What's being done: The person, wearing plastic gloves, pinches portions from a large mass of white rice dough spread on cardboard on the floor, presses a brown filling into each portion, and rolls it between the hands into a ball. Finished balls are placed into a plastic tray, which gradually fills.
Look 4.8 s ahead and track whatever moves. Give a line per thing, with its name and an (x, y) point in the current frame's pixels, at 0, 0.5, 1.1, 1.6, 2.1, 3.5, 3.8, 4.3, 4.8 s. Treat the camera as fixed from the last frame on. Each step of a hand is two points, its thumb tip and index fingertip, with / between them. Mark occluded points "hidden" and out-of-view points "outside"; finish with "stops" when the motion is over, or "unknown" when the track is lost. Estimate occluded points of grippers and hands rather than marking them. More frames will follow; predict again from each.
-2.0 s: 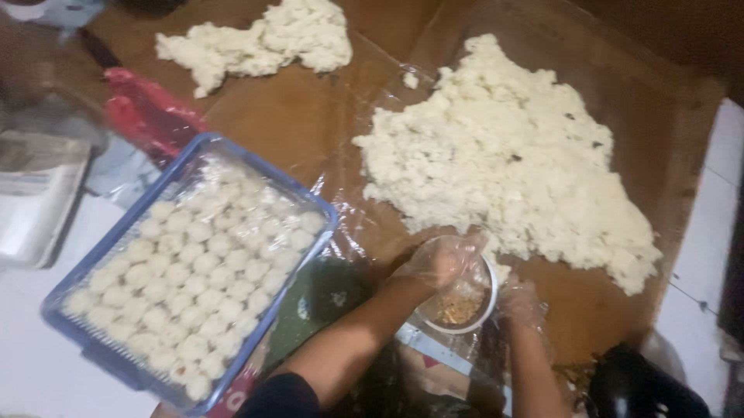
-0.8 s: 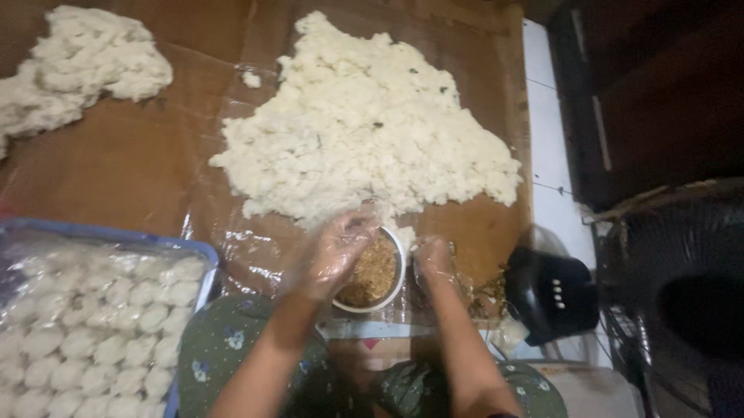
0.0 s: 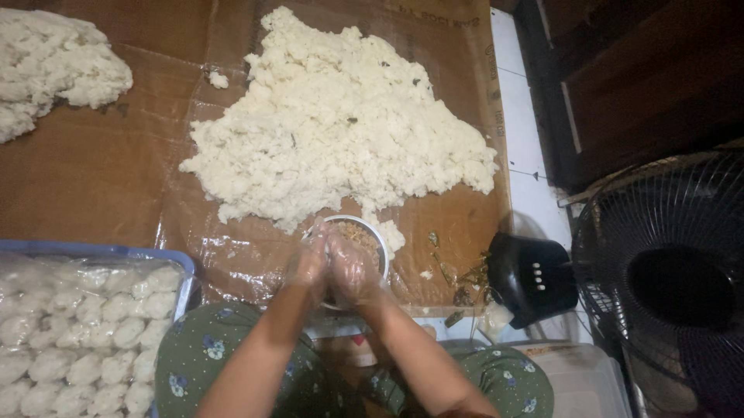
white rice dough ball: (365, 244) (329, 240) (332, 254) (329, 245) (327, 252) (325, 232) (294, 229) (235, 223) hidden
left hand: (321, 221)/(324, 235) (329, 235)/(323, 229) (333, 238)/(335, 229) (314, 225)/(337, 229) (299, 227)/(323, 236) (314, 223)/(320, 218) (333, 224)/(337, 213) (249, 240)/(251, 235) (160, 322)/(154, 327)
right hand: (325, 255)/(321, 228) (349, 261)/(347, 253) (335, 243)/(334, 240) (353, 248)/(357, 243) (333, 252)/(329, 247) (338, 244)/(332, 223) (338, 247)/(329, 231) (386, 244)/(385, 241) (400, 245)/(402, 234)

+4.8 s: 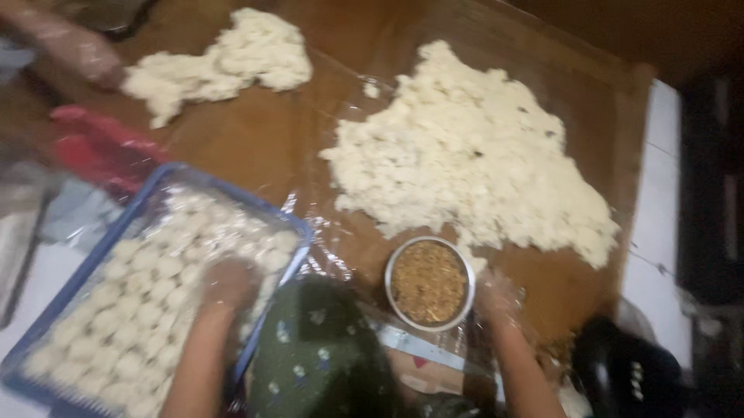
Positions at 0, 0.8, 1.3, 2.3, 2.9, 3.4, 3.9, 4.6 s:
left hand: (255, 275)/(248, 277) (412, 225)/(391, 191) (397, 231)/(393, 221) (420, 241)/(422, 239) (395, 219)/(415, 243) (400, 250)/(392, 242) (409, 246)/(418, 237) (407, 243)/(415, 243)
right hand: (478, 287)/(483, 277) (495, 307)/(496, 304) (470, 281)/(474, 277) (459, 261)/(458, 262) (423, 266)/(431, 252) (433, 263)/(431, 271) (433, 252)/(426, 254) (425, 261)/(425, 250)

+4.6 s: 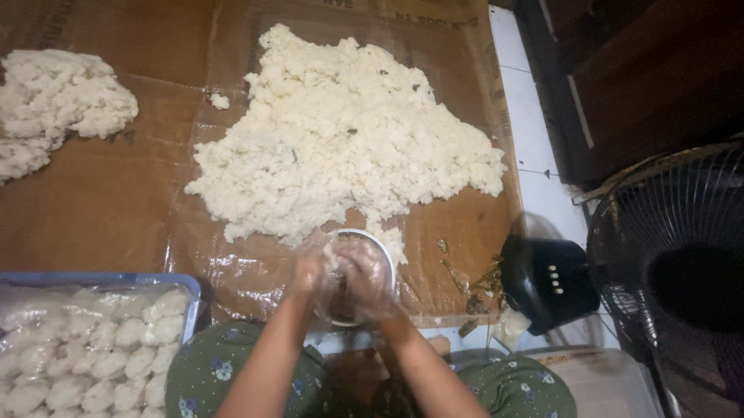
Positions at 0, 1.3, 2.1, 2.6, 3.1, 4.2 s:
white rice dough ball: (331, 253) hidden (303, 229) hidden hidden hidden
left hand: (325, 241)/(335, 237) (322, 238)/(323, 235) (303, 239)/(302, 231) (139, 335)/(133, 332) (283, 246)/(225, 211) (319, 235)/(352, 242)
right hand: (339, 257)/(333, 247) (327, 259)/(321, 249) (407, 207)/(410, 201) (422, 244)/(424, 242) (417, 253)/(422, 241) (328, 269)/(318, 260)

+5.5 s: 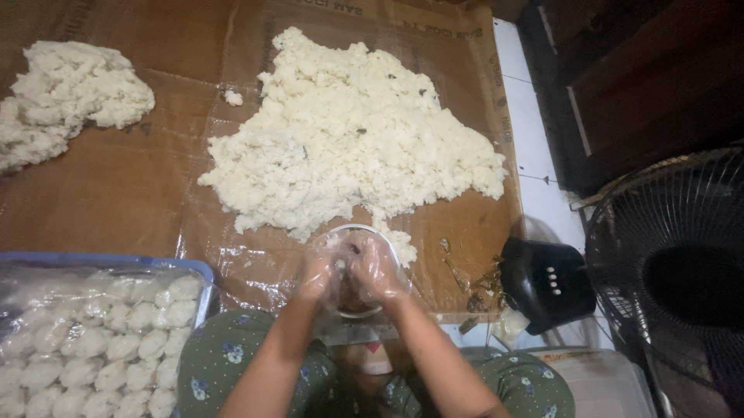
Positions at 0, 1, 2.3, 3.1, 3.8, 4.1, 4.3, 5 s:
left hand: (345, 248)/(343, 235) (321, 236)/(336, 249) (316, 226)/(342, 242) (331, 226)/(338, 223) (134, 316)/(123, 316) (134, 320)/(115, 317) (257, 266)/(238, 258) (346, 230)/(341, 229)
right hand: (342, 251)/(341, 246) (326, 267)/(318, 251) (405, 241)/(402, 238) (332, 246)/(333, 237) (413, 247)/(414, 242) (400, 262)/(408, 243) (401, 257)/(406, 244) (395, 244)/(385, 225)

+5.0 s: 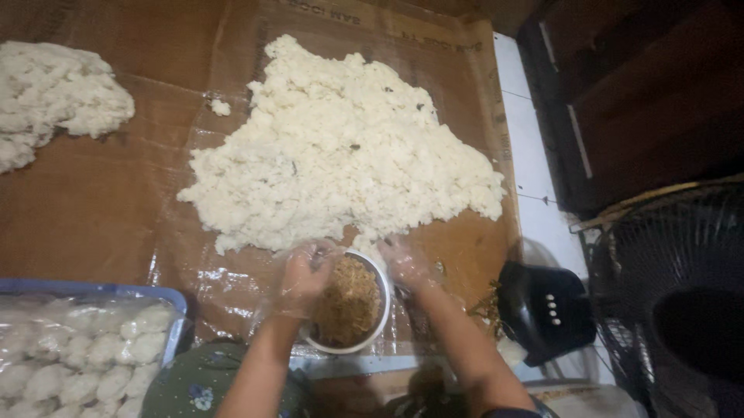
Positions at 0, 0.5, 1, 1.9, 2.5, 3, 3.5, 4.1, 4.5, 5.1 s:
white rice dough ball: hidden hidden hidden (321, 261) (324, 281) (327, 265) (323, 261) (318, 255) (314, 251) (239, 268)
left hand: (335, 252)/(330, 250) (333, 253)/(329, 251) (328, 247)/(324, 240) (320, 252)/(318, 247) (323, 264)/(330, 245) (301, 244)/(332, 250) (301, 245)/(324, 260) (318, 243)/(314, 246) (304, 240)/(310, 238) (338, 253)/(333, 242)
right hand: (388, 263)/(378, 242) (382, 263)/(388, 252) (411, 271)/(411, 279) (334, 294)/(328, 284) (333, 271)/(332, 262) (338, 280)/(348, 266) (313, 294)/(312, 269) (325, 274)/(335, 253) (325, 267)/(320, 244) (367, 258)/(369, 250)

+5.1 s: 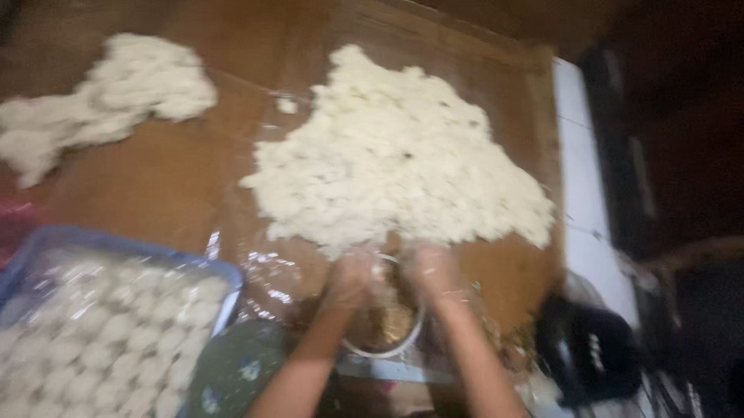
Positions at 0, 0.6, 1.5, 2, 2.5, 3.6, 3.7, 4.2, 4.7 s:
white rice dough ball: (288, 256) (208, 261) hidden hidden hidden hidden hidden hidden hidden
white rice dough ball: hidden hidden hidden hidden (404, 278) (359, 271) (364, 272) (367, 269) hidden
left hand: (376, 257)/(373, 246) (218, 270)/(210, 254) (263, 273)/(242, 254) (377, 263)/(372, 257) (378, 257)/(379, 272) (356, 260)/(354, 262) (356, 264)/(356, 267) (360, 258)/(367, 255) (356, 249)/(362, 264)
right hand: (405, 265)/(408, 258) (443, 256)/(448, 258) (439, 275)/(443, 274) (429, 285)/(429, 282) (414, 284)/(410, 261) (383, 291)/(382, 297) (385, 286)/(385, 288) (390, 279)/(390, 272) (356, 295)/(355, 274)

